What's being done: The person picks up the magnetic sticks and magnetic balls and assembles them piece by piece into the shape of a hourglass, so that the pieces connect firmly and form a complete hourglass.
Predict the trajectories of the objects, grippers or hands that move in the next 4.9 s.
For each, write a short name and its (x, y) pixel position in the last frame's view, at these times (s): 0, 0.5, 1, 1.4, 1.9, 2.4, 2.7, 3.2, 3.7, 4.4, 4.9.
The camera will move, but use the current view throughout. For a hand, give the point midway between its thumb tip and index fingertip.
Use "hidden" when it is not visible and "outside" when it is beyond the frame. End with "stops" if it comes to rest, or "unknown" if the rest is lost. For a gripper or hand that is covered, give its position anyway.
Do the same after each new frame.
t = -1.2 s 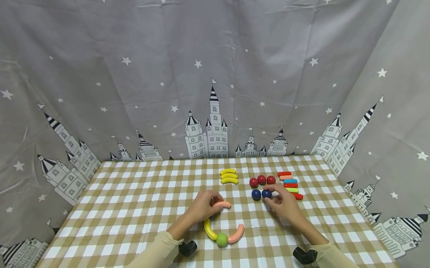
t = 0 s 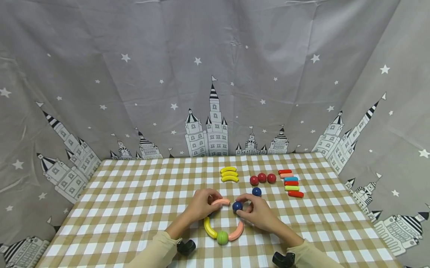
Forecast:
ring assembly of curved pink and yellow magnetic sticks and balls: (209, 229) (209, 229) (209, 228) (210, 230) (209, 231) (209, 230) (209, 231) (207, 231) (208, 231) (217, 235) (224, 238)
dark blue magnetic ball: (237, 207) (234, 207) (233, 206) (233, 204) (233, 205) (233, 205) (233, 205) (233, 205) (233, 207) (227, 204) (225, 205)
left hand: (216, 201) (216, 201) (217, 201) (217, 201) (216, 202) (216, 202) (216, 201) (216, 202) (227, 203) (223, 203) (221, 203)
right hand: (228, 205) (225, 206) (225, 205) (224, 203) (231, 210) (232, 225) (231, 226) (229, 226) (229, 225) (235, 207) (233, 205)

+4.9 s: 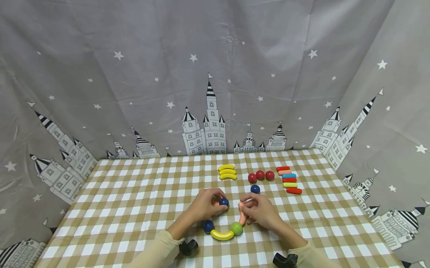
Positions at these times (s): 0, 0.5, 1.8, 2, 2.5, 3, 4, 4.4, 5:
ring assembly of curved pink and yellow magnetic sticks and balls: (222, 237) (224, 237) (233, 236) (233, 235) (233, 235) (236, 234) (247, 216) stops
right hand: (232, 203) (231, 207) (227, 204) (227, 204) (231, 212) (234, 218) (237, 199) (240, 199) (266, 194)

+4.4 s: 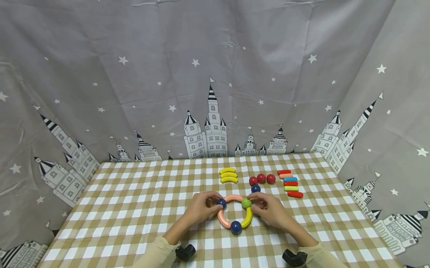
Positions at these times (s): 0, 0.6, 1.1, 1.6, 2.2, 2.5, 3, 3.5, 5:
short red magnetic stick: (295, 194) (295, 194) (294, 194) (294, 195) (290, 197) (290, 198) (285, 198) (269, 195) (248, 193)
right hand: (241, 202) (267, 197) (282, 191) (285, 193) (280, 197) (279, 197) (275, 198) (260, 194) (239, 193)

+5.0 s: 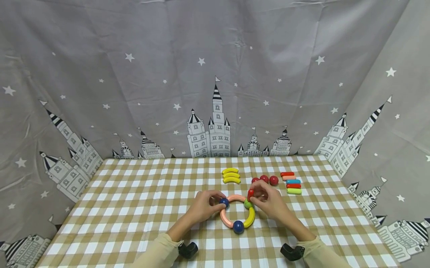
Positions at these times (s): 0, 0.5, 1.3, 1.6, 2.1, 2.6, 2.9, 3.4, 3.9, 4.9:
short lime green magnetic stick: (294, 191) (294, 191) (294, 191) (294, 191) (294, 191) (294, 192) (293, 193) (293, 194) (287, 197) (268, 203)
right hand: (242, 194) (242, 192) (259, 191) (275, 188) (284, 187) (283, 190) (281, 192) (279, 193) (275, 194) (258, 203)

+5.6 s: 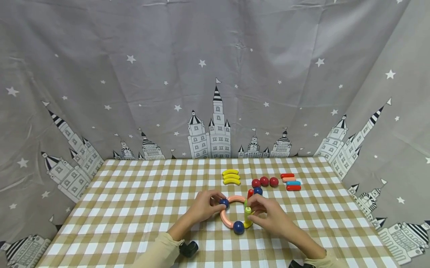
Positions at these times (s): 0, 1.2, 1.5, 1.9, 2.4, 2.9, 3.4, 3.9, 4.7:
ring assembly of curved pink and yellow magnetic sticks and balls: (249, 223) (249, 223) (249, 223) (249, 223) (247, 222) (247, 221) (241, 200) stops
dark blue magnetic ball: (224, 204) (224, 204) (224, 204) (224, 204) (224, 204) (221, 206) (220, 216) (224, 224) (224, 225)
short red magnetic stick: (250, 194) (250, 194) (250, 194) (250, 194) (250, 195) (246, 194) (233, 189) (227, 192) (226, 192)
short lime green magnetic stick: (248, 211) (240, 219) (240, 219) (239, 219) (240, 219) (240, 219) (245, 209) (248, 206) (248, 205)
left hand: (218, 202) (218, 203) (218, 202) (218, 202) (219, 202) (216, 205) (212, 215) (214, 213) (219, 199)
right hand: (238, 211) (231, 218) (230, 217) (232, 217) (233, 222) (230, 222) (239, 213) stops

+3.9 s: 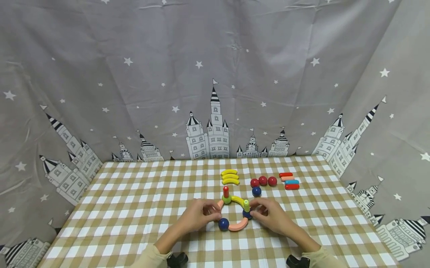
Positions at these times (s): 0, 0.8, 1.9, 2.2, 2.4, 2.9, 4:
dark blue magnetic ball: (224, 224) (224, 225) (235, 232) stops
short red magnetic stick: (226, 192) (225, 192) (220, 203) stops
left hand: (213, 213) (218, 199) (214, 208) stops
right hand: (240, 209) (238, 210) (242, 204) (258, 195) (270, 189) (281, 185) (278, 188)

